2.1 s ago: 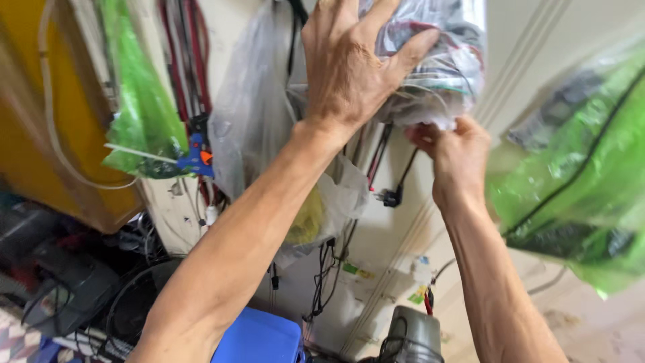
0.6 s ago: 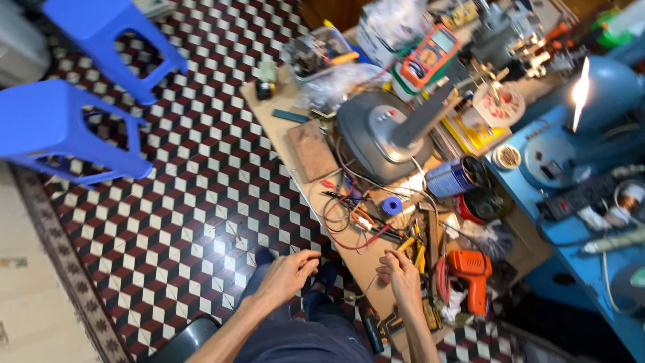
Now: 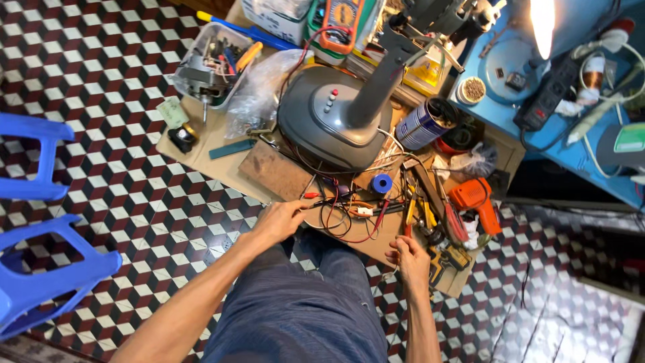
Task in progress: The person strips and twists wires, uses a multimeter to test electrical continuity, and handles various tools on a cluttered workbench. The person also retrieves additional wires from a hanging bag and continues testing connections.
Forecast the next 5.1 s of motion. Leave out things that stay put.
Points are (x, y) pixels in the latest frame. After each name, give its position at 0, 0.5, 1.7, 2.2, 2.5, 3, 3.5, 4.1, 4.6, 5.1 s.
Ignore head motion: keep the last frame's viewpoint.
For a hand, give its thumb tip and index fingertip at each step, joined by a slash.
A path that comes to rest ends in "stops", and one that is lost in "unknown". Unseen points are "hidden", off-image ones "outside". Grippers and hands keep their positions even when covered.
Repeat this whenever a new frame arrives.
short thin white wire: (388, 274) (423, 252) stops
left hand: (304, 214)/(307, 204) (277, 209)/(275, 199) (426, 146)/(429, 149) (415, 132)/(412, 138) (401, 105)/(401, 110) (420, 85)/(418, 72) (414, 86)/(411, 82) (418, 86)/(416, 89) (417, 88)/(411, 88) (416, 91)/(405, 96)
right hand: (401, 239)/(396, 236) (401, 190)/(402, 185) (427, 160)/(421, 163) (409, 158)/(405, 159) (411, 155)/(405, 155) (428, 157)/(425, 157) (414, 176)/(416, 176) (440, 100)/(426, 92) (430, 98)/(427, 92) (436, 102)/(439, 99)

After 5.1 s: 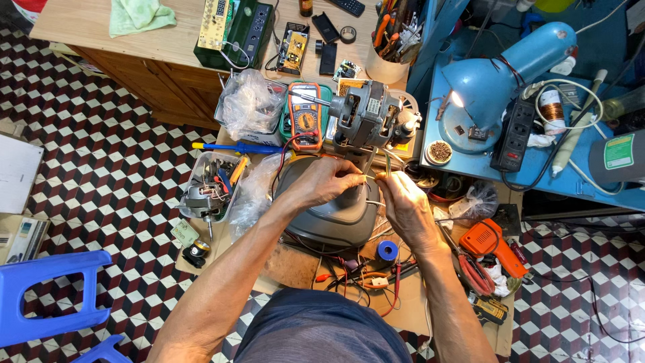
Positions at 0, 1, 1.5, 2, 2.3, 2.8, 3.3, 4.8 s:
orange digital multimeter: (305, 117) (305, 117) (305, 117) (305, 117) (305, 117) (305, 117) (314, 130) (306, 185)
left hand: (362, 179)/(358, 181) (352, 176)/(358, 177) (348, 182)/(356, 170) (344, 180)/(355, 167) (337, 178)/(339, 172) (286, 153)/(282, 145) (312, 142)/(318, 149) (310, 215)/(310, 211)
right hand: (381, 183)/(383, 180) (373, 189)/(364, 185) (373, 188)/(368, 186) (375, 186)/(370, 186) (366, 188)/(361, 188) (344, 232)/(341, 234) (326, 230)/(323, 233) (304, 198)/(313, 200)

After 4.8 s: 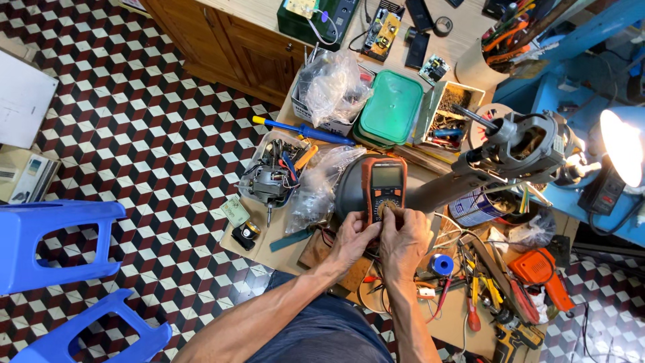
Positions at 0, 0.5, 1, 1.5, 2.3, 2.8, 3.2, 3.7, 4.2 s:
orange digital multimeter: (385, 194) (388, 201) (400, 227) (404, 261) (375, 223) (234, 170) (326, 257) (329, 247) (320, 250)
red test probe with lead: hidden hidden hidden hidden hidden outside outside outside (514, 355)
black test probe with lead: hidden hidden hidden hidden hidden outside outside outside (495, 336)
left hand: (377, 224)/(371, 215) (382, 234)/(376, 223) (387, 256)/(382, 241) (376, 276)/(376, 260) (341, 255)/(362, 254) (231, 227)/(245, 220) (313, 271)/(316, 262) (321, 263)/(325, 255) (359, 278)/(358, 283)
right hand: (386, 210)/(394, 213) (391, 220)/(399, 226) (399, 250)/(405, 250) (392, 281)/(397, 275) (329, 304)/(325, 296) outside outside outside (477, 359)/(487, 350)

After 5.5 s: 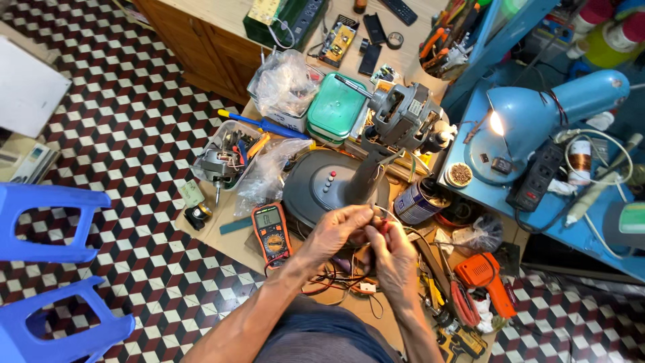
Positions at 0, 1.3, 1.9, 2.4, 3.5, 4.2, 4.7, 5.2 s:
red test probe with lead: (382, 229) (397, 246) (396, 233) (388, 212) (392, 208) (384, 220) (377, 215) (385, 203)
black test probe with lead: (367, 252) (355, 182) (354, 185) (359, 188) (361, 189) (365, 199) (350, 196) (349, 197)
left hand: (363, 211)/(376, 215) (368, 185)/(362, 176) (367, 184)/(366, 179) (369, 186)/(368, 181) (364, 185)/(362, 181) (362, 187)/(362, 185) stops
right hand: (374, 229)/(372, 230) (399, 226)/(389, 215) (398, 206)/(388, 196) (386, 190)/(379, 181) (393, 190)/(388, 179) (384, 197)/(379, 188) (375, 195)/(370, 184) (382, 189)/(377, 174)

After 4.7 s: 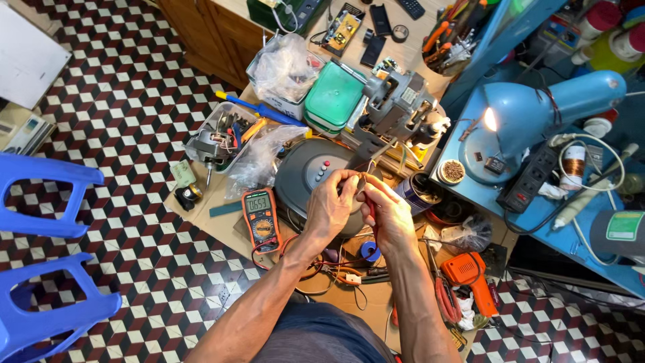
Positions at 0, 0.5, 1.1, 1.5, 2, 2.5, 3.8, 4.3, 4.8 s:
red test probe with lead: (371, 208) (380, 196) (388, 198) (384, 195) (391, 198) (388, 199) (400, 197) (401, 199) (403, 202)
right hand: (371, 188)/(366, 177) (378, 181)/(374, 166) (383, 180)/(379, 170) (381, 175)/(376, 164) (391, 179)/(387, 167) (386, 178)/(381, 166) (391, 183)/(389, 173) (394, 182)/(391, 172) (395, 181)/(394, 171)

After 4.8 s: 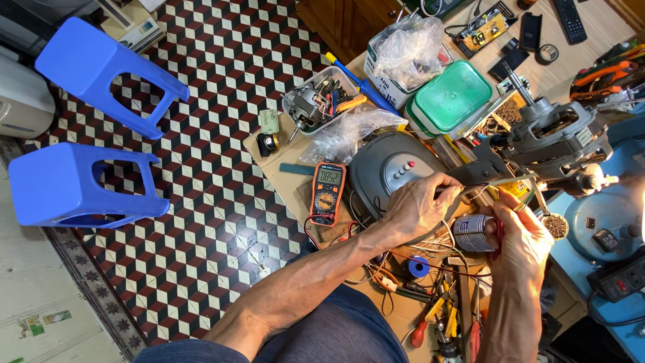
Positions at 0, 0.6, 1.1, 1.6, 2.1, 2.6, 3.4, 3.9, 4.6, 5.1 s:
red test probe with lead: (498, 230) (492, 224) (489, 223) (483, 226) (475, 219) (471, 219) (472, 227) stops
right hand: (499, 205)/(501, 193) (501, 208)/(500, 197) (495, 203)/(492, 191) (494, 208)/(493, 192) (485, 198)/(484, 182) (481, 200)/(477, 187) (479, 207)/(476, 196) stops

